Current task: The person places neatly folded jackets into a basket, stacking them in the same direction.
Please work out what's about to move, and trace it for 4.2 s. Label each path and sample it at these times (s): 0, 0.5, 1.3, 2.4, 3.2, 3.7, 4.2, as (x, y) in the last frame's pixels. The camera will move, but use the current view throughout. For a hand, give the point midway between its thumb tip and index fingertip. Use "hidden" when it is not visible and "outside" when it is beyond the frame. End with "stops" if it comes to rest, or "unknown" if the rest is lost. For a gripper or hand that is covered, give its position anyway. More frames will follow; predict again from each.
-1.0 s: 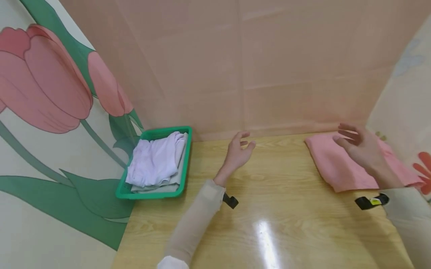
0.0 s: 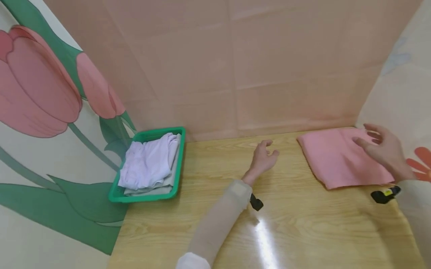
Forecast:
folded pink jacket: (342, 157) (342, 157) (337, 158) (335, 166) (329, 165) (320, 162) (306, 159)
left hand: (285, 146) (303, 150) (324, 160) (322, 164) (312, 163) (301, 160) (285, 157)
right hand: (368, 130) (374, 138) (366, 150) (362, 158) (359, 157) (352, 153) (335, 150)

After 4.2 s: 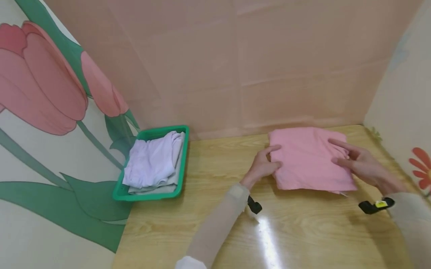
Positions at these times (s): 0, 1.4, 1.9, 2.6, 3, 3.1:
folded pink jacket: (311, 158) (259, 154) (239, 153) (216, 154) (201, 150) (197, 149)
left hand: (290, 156) (239, 151) (218, 151) (195, 152) (180, 148) (176, 147)
right hand: (340, 149) (287, 144) (268, 143) (244, 141) (229, 137) (225, 136)

